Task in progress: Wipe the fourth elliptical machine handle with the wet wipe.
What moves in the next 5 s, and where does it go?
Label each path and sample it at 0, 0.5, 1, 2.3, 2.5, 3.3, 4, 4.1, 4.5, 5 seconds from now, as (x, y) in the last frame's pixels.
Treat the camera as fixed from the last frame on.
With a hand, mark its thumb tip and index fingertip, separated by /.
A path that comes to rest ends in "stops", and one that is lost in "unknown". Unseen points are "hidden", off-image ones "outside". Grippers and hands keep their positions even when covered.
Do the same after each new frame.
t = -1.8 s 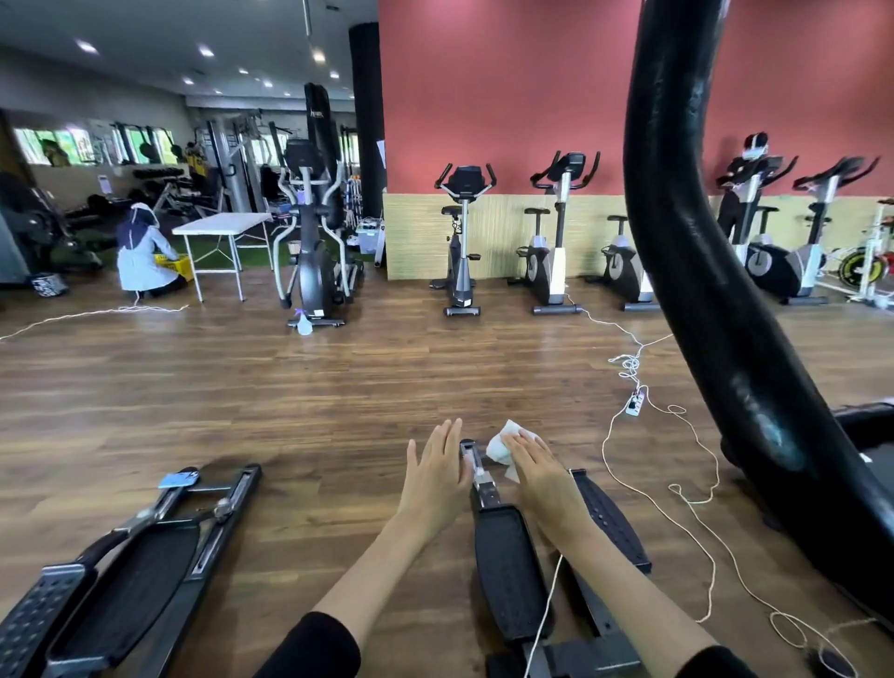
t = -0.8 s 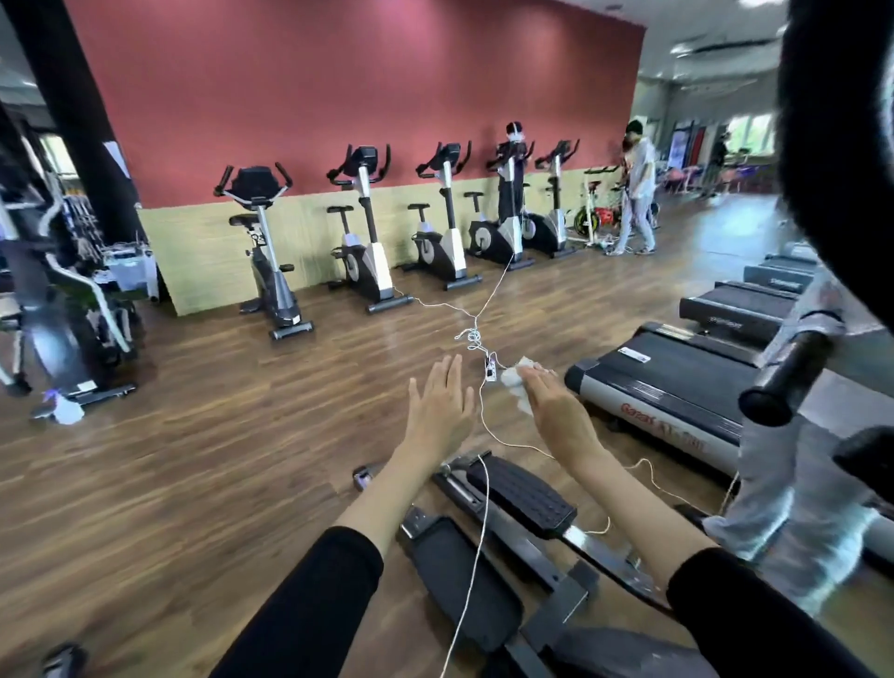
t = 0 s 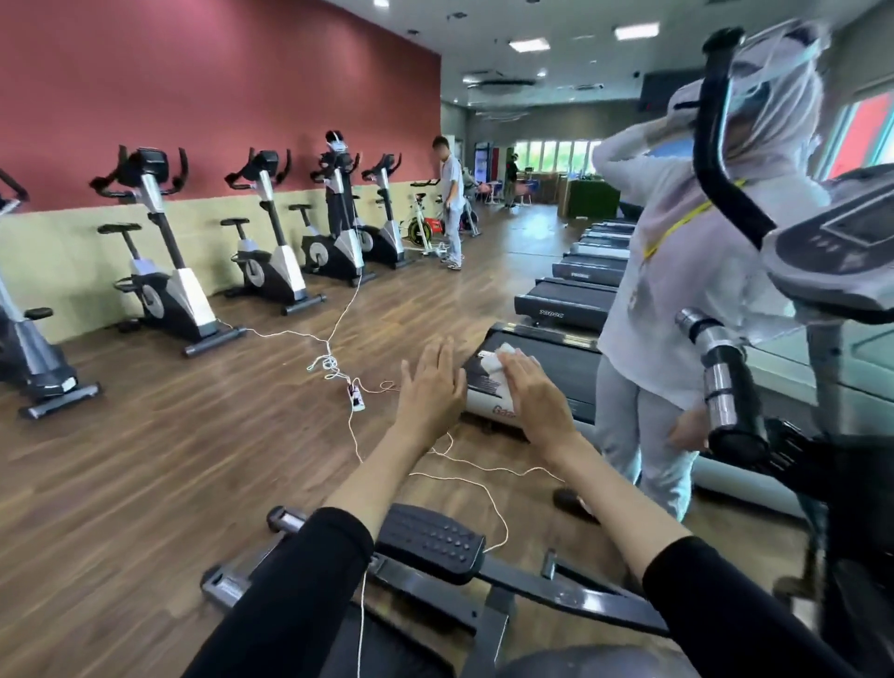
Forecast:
white wet wipe: (494, 366) (542, 346) (642, 342) (737, 425) (744, 417) (734, 381) (739, 373) (745, 371) (734, 415) (744, 387)
left hand: (459, 370)/(447, 336) (500, 347)/(500, 314) (589, 344)/(597, 327) (696, 365)/(724, 333) (690, 366)/(724, 334) (683, 363)/(729, 337) stops
right hand: (505, 385)/(504, 358) (554, 374)/(547, 336) (647, 383)/(650, 338) (706, 450)/(756, 430) (708, 428)/(758, 420) (700, 406)/(736, 374) (707, 378)/(750, 376) (708, 387)/(747, 367) (704, 426)/(760, 404) (718, 384)/(760, 383)

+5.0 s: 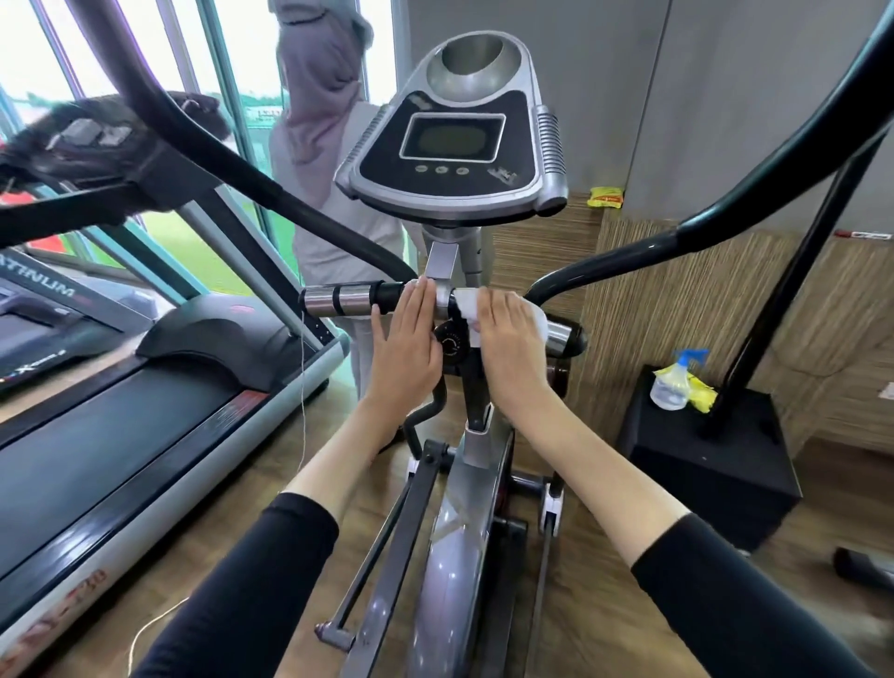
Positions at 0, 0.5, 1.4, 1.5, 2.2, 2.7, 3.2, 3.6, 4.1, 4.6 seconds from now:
white wet wipe: (496, 310) (511, 312) (437, 291) (427, 288) (436, 258) (428, 280) (428, 274) (430, 282) (437, 260) (474, 289)
left hand: (428, 339)/(428, 283) (426, 338)/(426, 284) (389, 340)/(381, 295) (388, 340)/(383, 298) (386, 339)/(376, 289) stops
right hand: (485, 323)/(490, 301) (512, 337)/(504, 301) (435, 334)/(430, 293) (424, 340)/(417, 296) (421, 267)/(428, 240) (426, 324)/(418, 294) (409, 303)/(418, 275) (432, 341)/(424, 292) (410, 277)/(427, 260) (471, 344)/(463, 292)

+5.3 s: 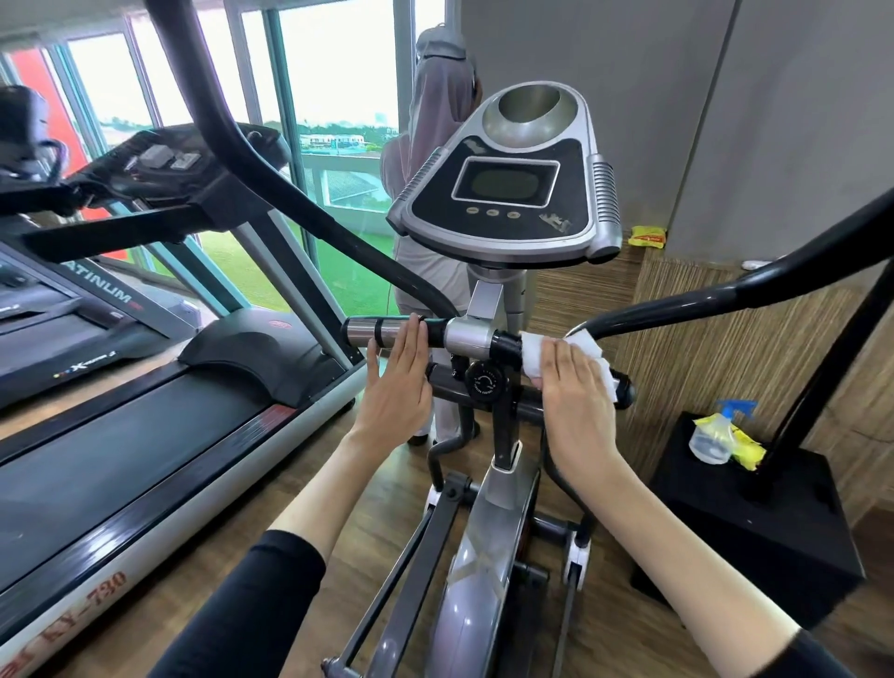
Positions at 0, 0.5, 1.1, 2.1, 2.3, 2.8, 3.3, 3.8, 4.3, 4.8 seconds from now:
white wet wipe: (564, 354) (487, 327) (439, 319) (420, 323) (409, 320) (395, 321) (387, 321) (382, 323) (381, 322) (410, 331)
left hand: (417, 376)/(416, 327) (389, 378)/(381, 330) (368, 381)/(354, 328) (322, 355)/(346, 312) (321, 353)/(346, 316) (314, 352)/(340, 312) (316, 347)/(332, 299) (324, 348)/(350, 311) (323, 351)/(344, 302) (324, 338)/(350, 313)
right hand: (558, 392)/(558, 348) (483, 351)/(477, 322) (434, 367)/(421, 326) (416, 356)/(405, 323) (403, 361)/(394, 323) (389, 355)/(379, 329) (375, 357)/(366, 319) (377, 358)/(361, 333) (377, 361)/(357, 320) (413, 369)/(385, 332)

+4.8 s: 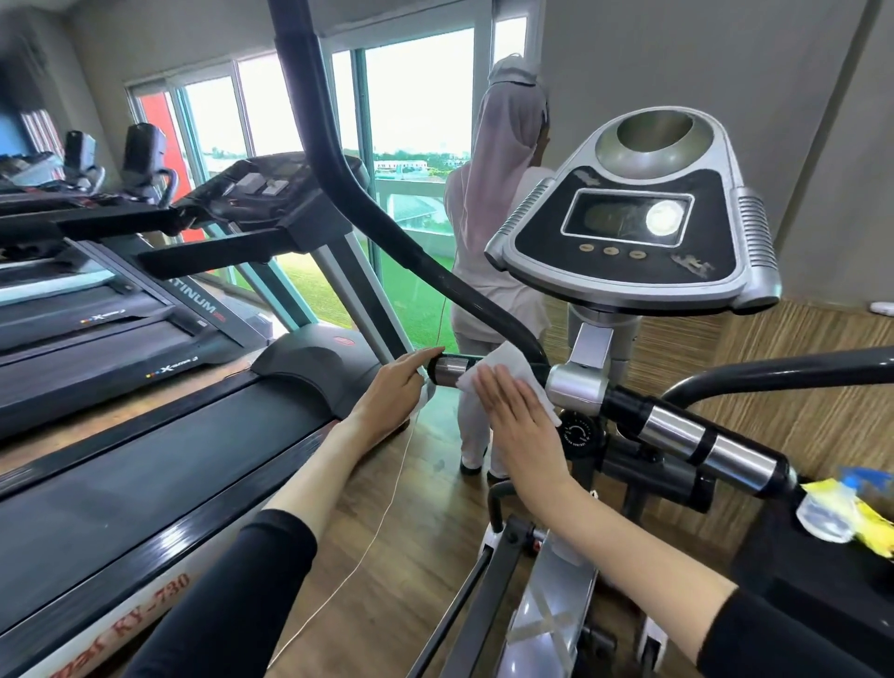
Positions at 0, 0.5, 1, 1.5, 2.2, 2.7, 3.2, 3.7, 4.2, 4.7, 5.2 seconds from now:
white wet wipe: (504, 375) (459, 365) (526, 367) (547, 370) (582, 367) (635, 396) (690, 424) (691, 426) (699, 432) (739, 451) (697, 433)
left hand: (411, 375)/(438, 348) (417, 371)/(438, 347) (429, 387)/(440, 348) (481, 408)/(485, 346) (509, 407)/(506, 347) (538, 434)/(546, 364) (565, 446)/(577, 373) (576, 451)/(581, 373) (596, 451)/(592, 380) (613, 452)/(609, 384) (609, 455)/(605, 382)
right hand: (504, 416)/(478, 374) (453, 411)/(425, 370) (516, 395)/(513, 362) (546, 413)/(543, 378) (564, 372)/(572, 335) (642, 477)/(633, 404) (686, 491)/(689, 422) (704, 470)/(680, 421) (708, 466)/(687, 410) (764, 494)/(731, 432) (707, 465)/(689, 422)

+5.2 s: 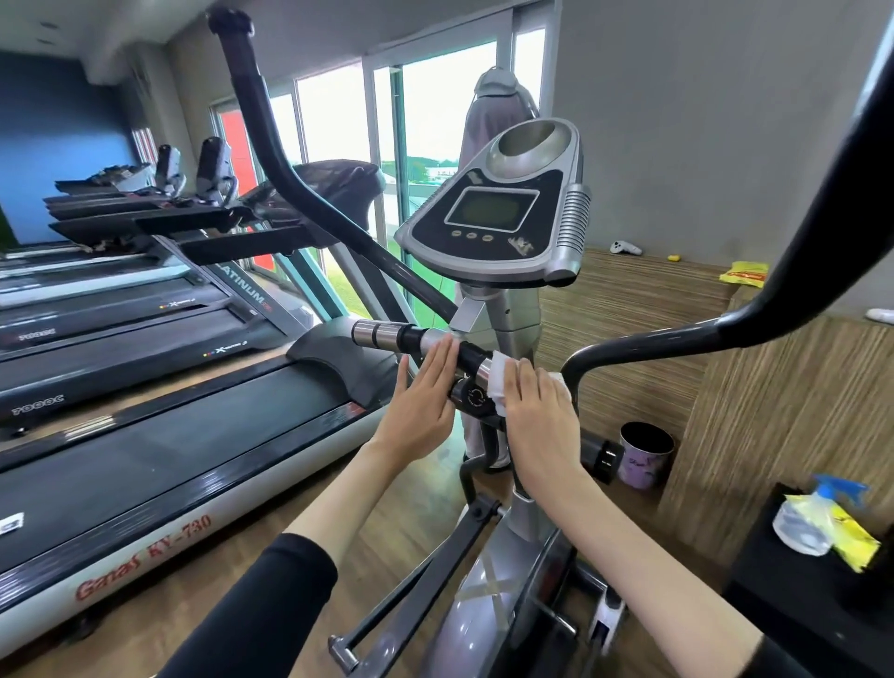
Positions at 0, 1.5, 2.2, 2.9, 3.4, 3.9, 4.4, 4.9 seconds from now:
white wet wipe: (520, 382) (528, 396) (533, 408) (534, 406) (469, 398) (539, 429) (487, 411) (502, 404)
left hand: (445, 393)/(454, 339) (454, 371)/(455, 340) (445, 367)/(455, 345) (443, 373)/(452, 345) (428, 371)/(445, 345) (427, 374)/(445, 347) (421, 379)/(421, 349) (420, 379)/(404, 348)
right hand: (519, 406)/(519, 374) (528, 419)/(521, 381) (541, 422)/(528, 390) (540, 424)/(521, 403) (465, 413)/(453, 388) (546, 447)/(531, 410) (475, 425)/(466, 392) (506, 421)/(483, 390)

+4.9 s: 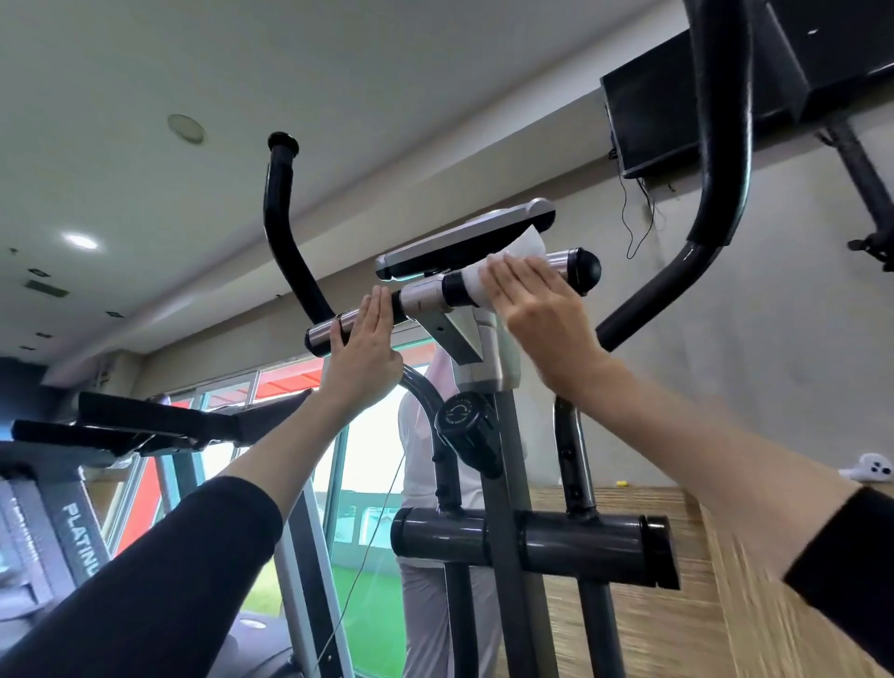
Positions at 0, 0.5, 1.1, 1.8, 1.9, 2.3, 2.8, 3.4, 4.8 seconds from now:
white wet wipe: (510, 266) (517, 263) (545, 259) (456, 272) (452, 271) (427, 286) (426, 295) (457, 337) (421, 284)
left hand: (393, 342)/(384, 277) (393, 343)/(384, 278) (393, 344)/(384, 278) (389, 348)/(386, 280) (388, 348)/(387, 280) (391, 350)/(387, 282) (390, 349)/(387, 282) (386, 349)/(386, 281) (369, 352)/(387, 283)
right hand: (516, 294)/(485, 261) (523, 285)/(495, 257) (559, 271)/(527, 244) (452, 292)/(426, 262) (446, 294)/(424, 261) (431, 312)/(396, 274) (441, 320)/(401, 283) (474, 353)/(422, 330) (427, 304)/(392, 276)

